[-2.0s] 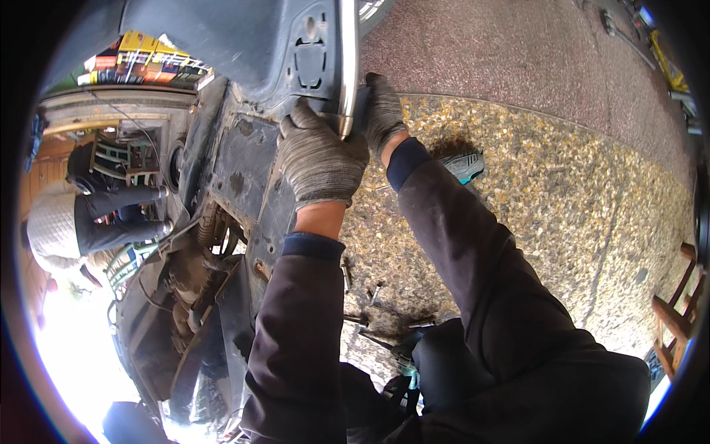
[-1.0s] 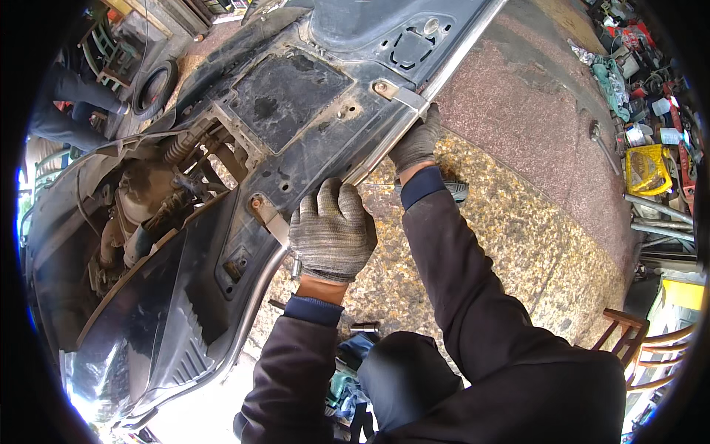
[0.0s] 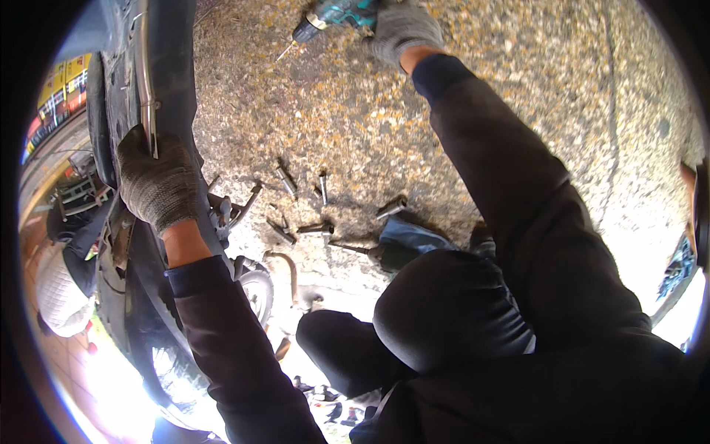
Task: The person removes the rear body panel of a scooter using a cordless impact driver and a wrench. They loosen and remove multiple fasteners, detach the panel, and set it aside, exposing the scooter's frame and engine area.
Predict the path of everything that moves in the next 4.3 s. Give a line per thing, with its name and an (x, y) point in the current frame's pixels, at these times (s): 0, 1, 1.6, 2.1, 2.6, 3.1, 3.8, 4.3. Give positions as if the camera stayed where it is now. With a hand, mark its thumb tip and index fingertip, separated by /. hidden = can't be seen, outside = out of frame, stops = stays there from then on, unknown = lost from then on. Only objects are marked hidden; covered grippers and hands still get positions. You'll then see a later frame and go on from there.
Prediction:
teal and black cordless drill driver: (346, 12) (294, 80) (285, 103) (288, 92) (281, 98) (287, 96) (352, 48) (383, 43)
long black plastic side panel: (177, 94) (175, 125) (175, 125) (178, 127) (181, 131) (179, 131) (176, 95) (178, 67)
left hand: (160, 132)/(140, 129) (160, 127)/(149, 132) (160, 122)/(147, 130) (161, 108)/(146, 132) (161, 100)/(145, 130) (163, 103)/(146, 132) (165, 120)/(150, 130) (175, 125)/(159, 128)
right hand: (364, 21)/(383, 8) (279, 146)/(270, 97) (283, 133)/(274, 95) (272, 151)/(268, 109) (277, 155)/(270, 117) (284, 156)/(276, 110) (336, 79)/(337, 69) (212, 44)/(221, 59)

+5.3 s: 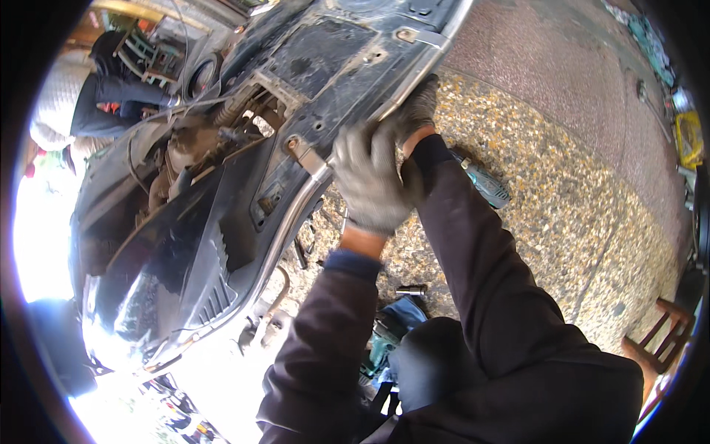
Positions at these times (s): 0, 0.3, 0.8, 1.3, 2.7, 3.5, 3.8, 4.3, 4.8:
long black plastic side panel: (337, 163) (319, 182) (314, 186) (333, 174) hidden (395, 124) (409, 106) (400, 114) (376, 142)
left hand: (398, 163)/(388, 134) (281, 248)/(292, 232) (249, 272)/(268, 247) (258, 266)/(274, 227) (255, 285)/(271, 271) (305, 219)/(323, 185) (307, 199)/(323, 161) (303, 214)/(324, 175) (305, 216)/(308, 175)
right hand: (435, 72)/(399, 63) (426, 68)/(403, 59) (430, 71)/(400, 64) (429, 69)/(397, 56) (471, 119)/(480, 118) (460, 30)/(457, 27) (455, 31)/(450, 30) (458, 58)/(455, 57) (459, 85)/(447, 63)

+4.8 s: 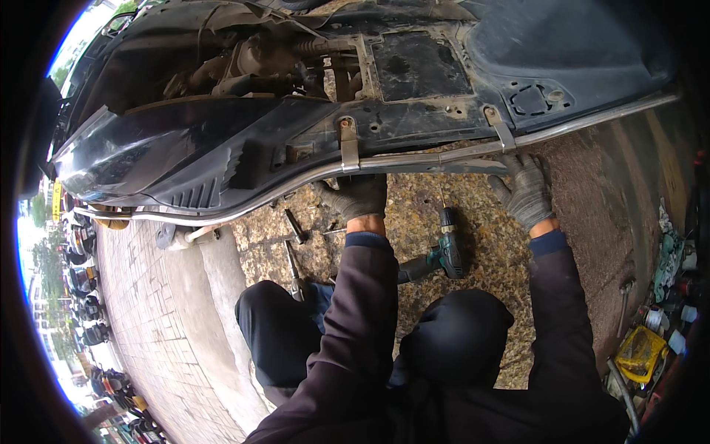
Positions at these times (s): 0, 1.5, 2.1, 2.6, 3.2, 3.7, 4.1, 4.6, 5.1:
long black plastic side panel: (405, 168) (388, 165) (373, 164) (340, 168) (328, 170) (356, 170) (362, 167) (369, 172) (384, 183)
left hand: (311, 177)/(336, 148) (323, 172)/(321, 144) (285, 181)/(318, 152) (227, 191)/(240, 177) (214, 197)/(231, 175) (208, 196)/(223, 166) (218, 194)/(232, 173) (301, 194)/(309, 190) (316, 181)/(332, 161)
right hand: (496, 177)/(502, 156) (438, 194)/(450, 154) (447, 173)/(456, 153) (461, 164)/(465, 146) (440, 188)/(451, 141) (384, 197)/(406, 152) (386, 199)/(394, 145) (380, 201)/(390, 151) (385, 203)/(384, 164)

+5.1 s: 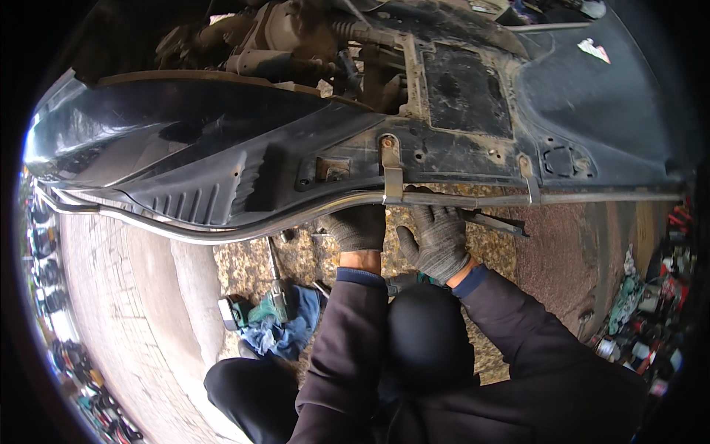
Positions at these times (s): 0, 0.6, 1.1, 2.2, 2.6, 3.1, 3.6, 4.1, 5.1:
long black plastic side panel: (405, 208) (404, 203) (398, 204) (333, 197) (336, 201) (336, 202) (326, 215) (325, 208) (293, 213)
left hand: (328, 191)/(345, 168) (305, 196)/(335, 165) (301, 200)/(338, 160) (226, 192)/(251, 175) (208, 189)/(222, 167) (216, 203)/(222, 181) (251, 221)/(221, 200) (202, 197)/(217, 169) (208, 182)/(222, 159)
right hand: (403, 229)/(411, 189) (403, 224)/(412, 192) (403, 225)/(417, 178) (386, 208)/(380, 183) (379, 206)/(378, 184) (373, 207)/(372, 187) (368, 219)/(365, 196) (357, 217)/(361, 191) (306, 253)/(301, 194)

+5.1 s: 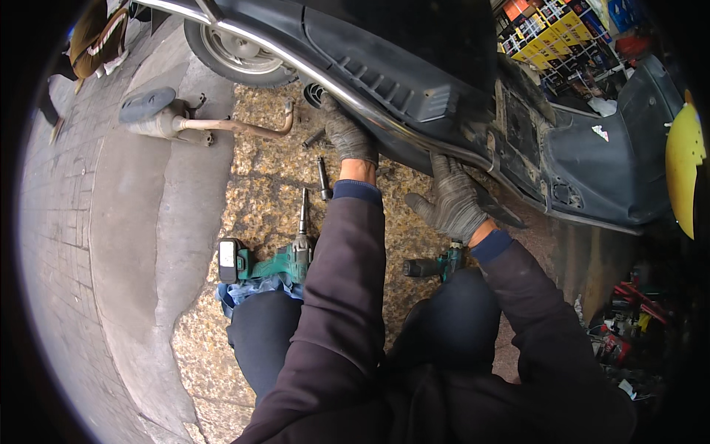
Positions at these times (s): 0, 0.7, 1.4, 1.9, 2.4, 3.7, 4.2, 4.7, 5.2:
long black plastic side panel: (413, 155) (398, 194) (430, 219) (436, 219) (433, 201) (438, 189) (428, 185) stops
left hand: (323, 95)/(343, 85) (342, 165)/(360, 155) (380, 171)/(390, 173) (348, 178)/(372, 175) (339, 156)/(360, 154) (337, 137)/(348, 132) outside outside outside
right hand: (410, 194)/(432, 143) (411, 211)/(405, 190) (447, 225)/(440, 202) (473, 230)/(477, 220) (454, 261)/(459, 258) (480, 207)/(479, 204) (474, 138)/(474, 138) (471, 138)/(475, 133) (477, 135)/(480, 131)

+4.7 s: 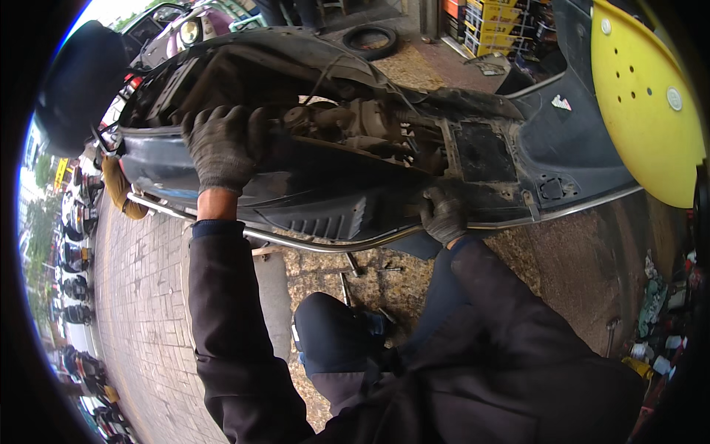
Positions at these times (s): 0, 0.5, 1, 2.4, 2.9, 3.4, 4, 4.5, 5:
left hand: (252, 111)/(242, 107) (258, 108)/(242, 114) (255, 109)/(240, 109) (232, 130)/(239, 110) unknown
right hand: (425, 201)/(427, 195) (428, 197)/(428, 193) (428, 199)/(429, 194) (424, 168)/(420, 159) (427, 171)/(425, 157) (410, 160)/(404, 141) (409, 164)/(401, 153) (409, 159)/(403, 146) (406, 160)/(402, 145)

